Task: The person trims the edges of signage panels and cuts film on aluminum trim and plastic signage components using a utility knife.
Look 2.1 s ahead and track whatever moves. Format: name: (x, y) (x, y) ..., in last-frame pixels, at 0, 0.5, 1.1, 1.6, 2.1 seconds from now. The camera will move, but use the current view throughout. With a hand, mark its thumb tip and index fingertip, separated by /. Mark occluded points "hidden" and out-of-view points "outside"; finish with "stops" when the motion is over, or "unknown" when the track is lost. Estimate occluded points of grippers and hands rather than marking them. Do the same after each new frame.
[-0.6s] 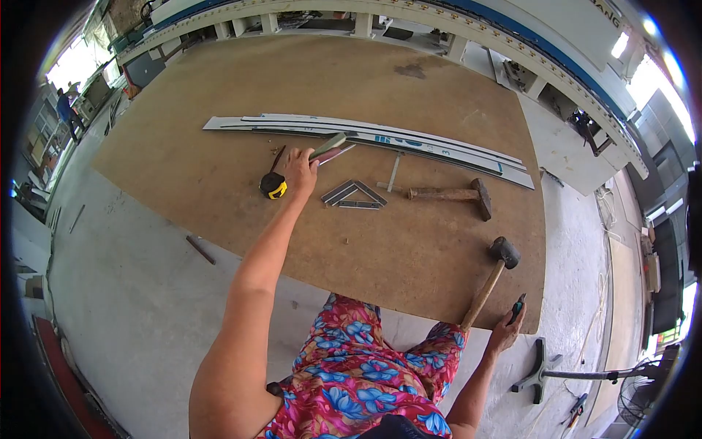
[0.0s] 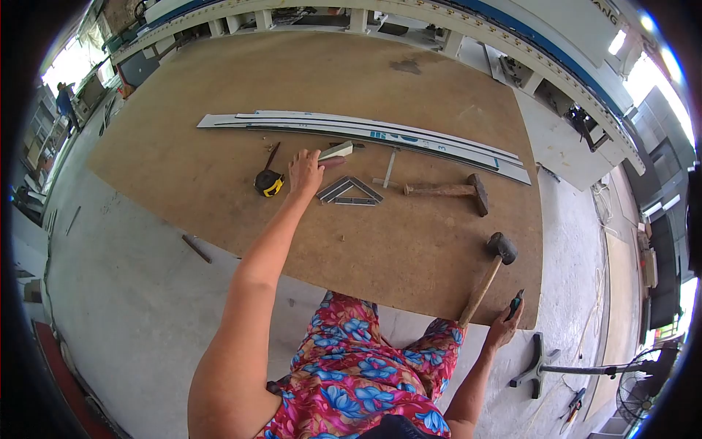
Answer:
thin metal ruler: (389, 169) (389, 169) (389, 169) (368, 166) (354, 163)
short dark aluminum trim piece: (355, 201) (356, 201) (333, 196) stops
left hand: (321, 168)/(317, 151) (371, 214)/(373, 188) (387, 200)/(392, 186) (365, 188)/(361, 178) (354, 194)/(354, 181)

